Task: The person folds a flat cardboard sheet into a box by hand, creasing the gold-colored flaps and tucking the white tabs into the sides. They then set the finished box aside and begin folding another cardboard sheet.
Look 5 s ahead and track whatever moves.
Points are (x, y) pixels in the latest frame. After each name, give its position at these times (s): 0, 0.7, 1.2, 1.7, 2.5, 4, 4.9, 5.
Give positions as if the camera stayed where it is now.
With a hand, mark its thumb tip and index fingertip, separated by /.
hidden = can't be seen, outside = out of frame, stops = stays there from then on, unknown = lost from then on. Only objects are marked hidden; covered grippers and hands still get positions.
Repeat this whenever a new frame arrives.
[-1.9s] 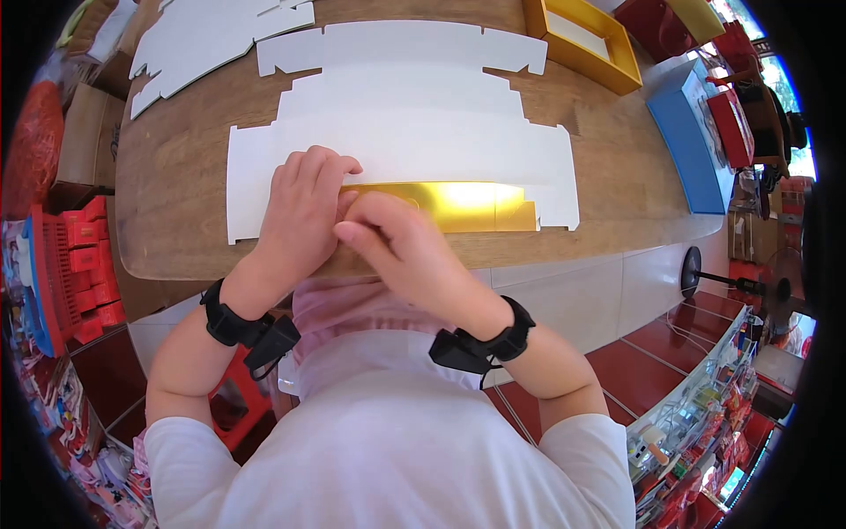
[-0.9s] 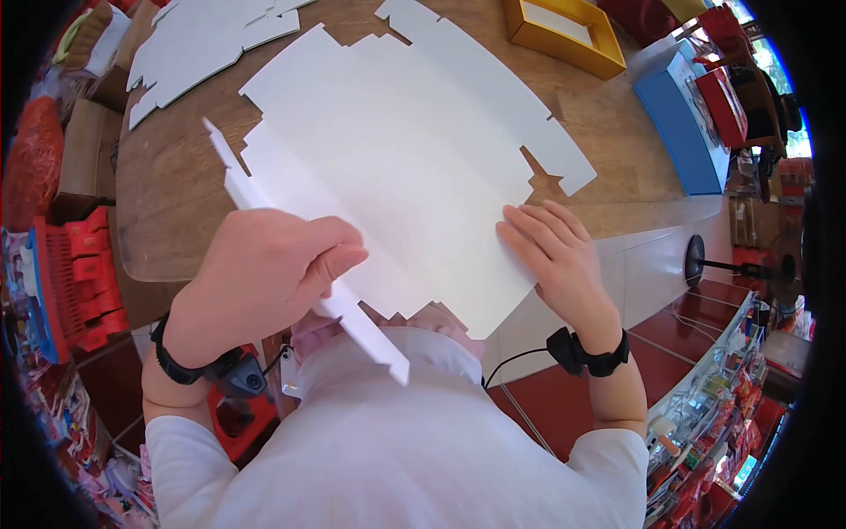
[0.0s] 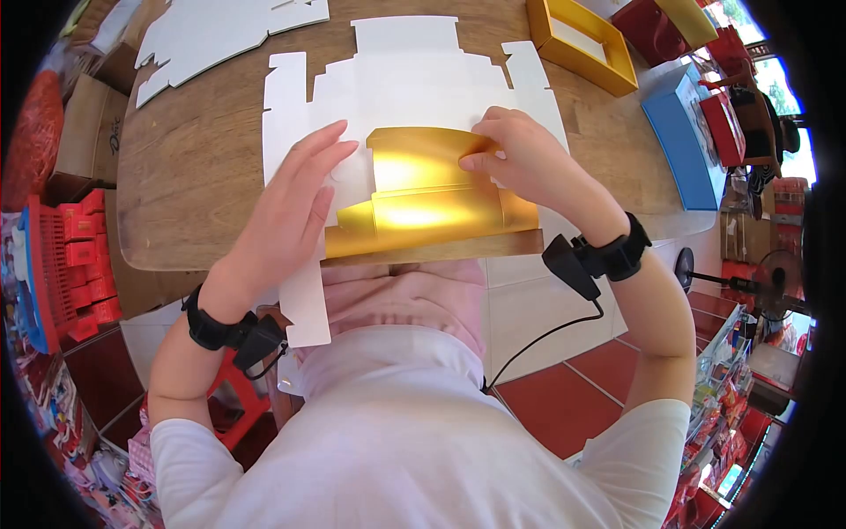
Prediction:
white and gold cardboard box blank: (410, 139) (422, 143) (419, 115) (423, 121) stops
left hand: (326, 199)/(353, 148) (391, 303)/(412, 229) (369, 204)/(336, 100) (381, 272)/(387, 269) (390, 216)/(368, 198) (379, 261)/(411, 231) (371, 197)/(393, 177) (362, 187)/(389, 166)
right hand: (464, 163)/(471, 149) (378, 231)/(383, 171) (507, 188)/(503, 153) (496, 259)/(469, 231) (474, 208)/(484, 196) (476, 222)/(502, 176) (475, 189)/(477, 168) (473, 186)/(474, 159)

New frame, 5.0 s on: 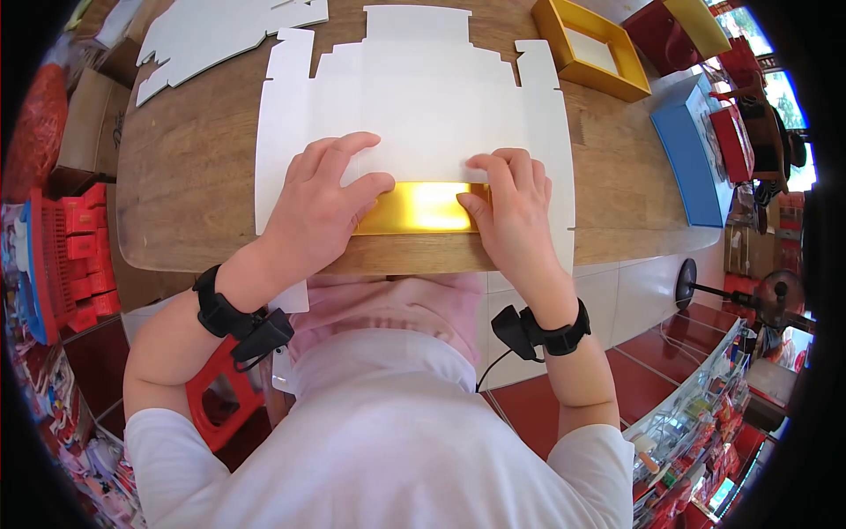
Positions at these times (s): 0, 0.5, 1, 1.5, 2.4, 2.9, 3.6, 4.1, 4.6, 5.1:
white and gold cardboard box blank: (416, 135) (421, 136) (433, 139) (413, 148) (440, 151) (465, 145) (450, 139) (450, 142) (448, 142) (432, 163)
left hand: (355, 195)/(381, 176) (356, 204)/(381, 185) (328, 269)/(368, 264) (355, 368)/(327, 328) (311, 257)/(350, 233) (417, 191)/(416, 148) (397, 219)/(471, 184) (371, 222)/(424, 198) (377, 222)/(408, 207) (377, 281)/(436, 234)
right hand: (469, 197)/(471, 170) (440, 214)/(444, 236) (592, 208)/(576, 191) (517, 202)/(533, 190) (541, 270)/(518, 254) (516, 219)/(520, 211) (487, 224)/(492, 219) (513, 233)/(513, 225) (510, 250)/(500, 236) (487, 265)/(490, 251)

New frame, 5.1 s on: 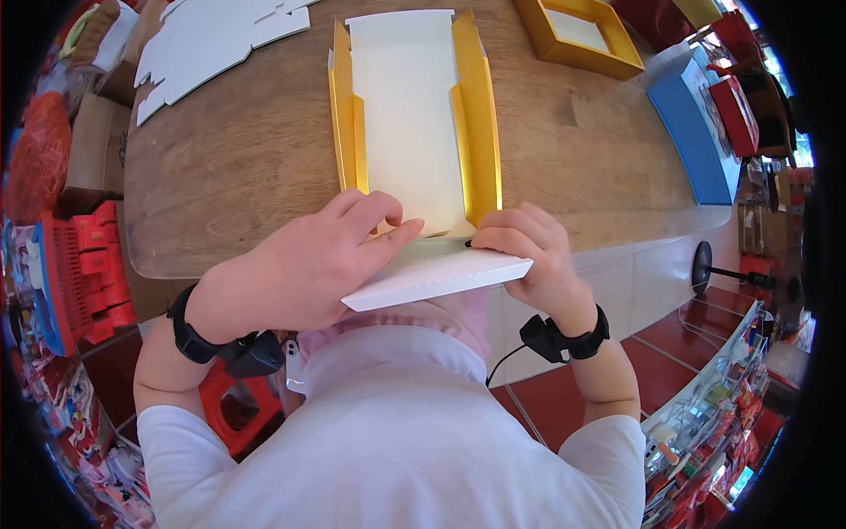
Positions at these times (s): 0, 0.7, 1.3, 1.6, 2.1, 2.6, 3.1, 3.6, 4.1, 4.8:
white and gold cardboard box blank: (414, 156) (413, 156) (410, 153) (413, 151) (414, 153) (414, 152) (427, 157) (389, 167) (392, 149) (398, 125)
left hand: (367, 276)/(421, 227) (360, 256)/(402, 206) (379, 209)/(395, 175) (389, 266)/(389, 219) (373, 249)/(374, 237) (377, 250)/(376, 246) (297, 201)/(321, 152) (347, 301)/(353, 252) (368, 224)/(360, 211) (377, 202)/(397, 170)
right hand: (479, 255)/(480, 241) (484, 243)/(524, 209) (478, 235)/(480, 209) (476, 253)/(475, 219) (486, 244)/(488, 238) (486, 243)/(479, 237) (542, 213)/(536, 196) (516, 219)/(496, 199) (475, 234)/(474, 220) (461, 204)/(463, 198)

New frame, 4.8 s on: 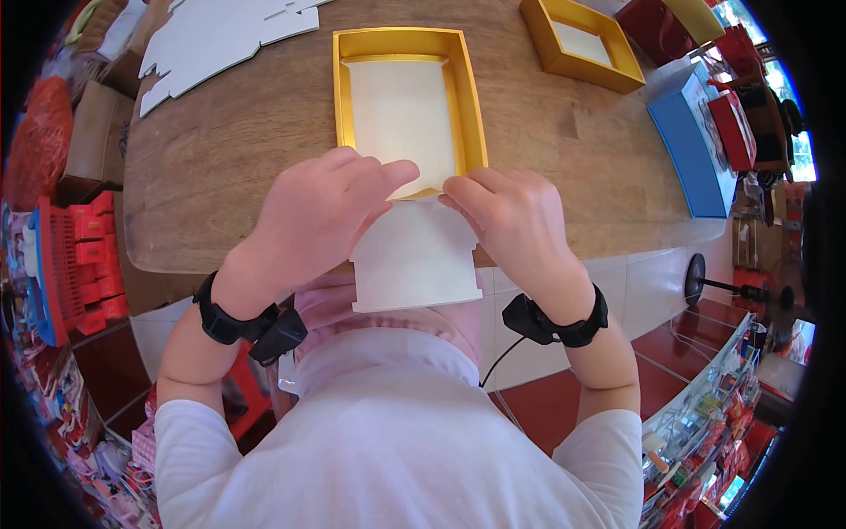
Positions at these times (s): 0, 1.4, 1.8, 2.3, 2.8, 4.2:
white and gold cardboard box blank: (404, 130) (411, 131) (406, 159) (408, 162) (407, 150) (416, 140)
left hand: (380, 204)/(401, 174) (346, 203)/(406, 179) (348, 258)/(406, 229) (361, 276)/(389, 254) (357, 231)/(370, 163) (366, 238)/(371, 198)
right hand: (462, 209)/(464, 204) (483, 223)/(467, 204) (479, 270)/(467, 250) (481, 255)/(480, 243) (470, 228)/(484, 224) (461, 240)/(468, 215)

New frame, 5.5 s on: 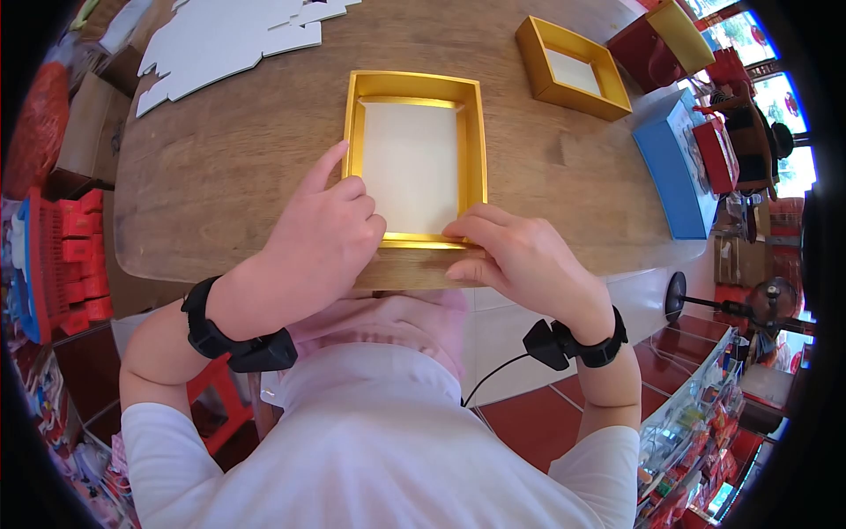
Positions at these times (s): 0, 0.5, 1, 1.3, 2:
left hand: (364, 249)/(361, 237) (406, 259)/(384, 249) (375, 272)/(374, 242) (358, 261)/(360, 240) (387, 289)/(379, 268)
right hand: (452, 262)/(457, 240) (440, 248)/(463, 248) (467, 264)/(470, 249) (471, 258)/(472, 253) (471, 261)/(473, 247)

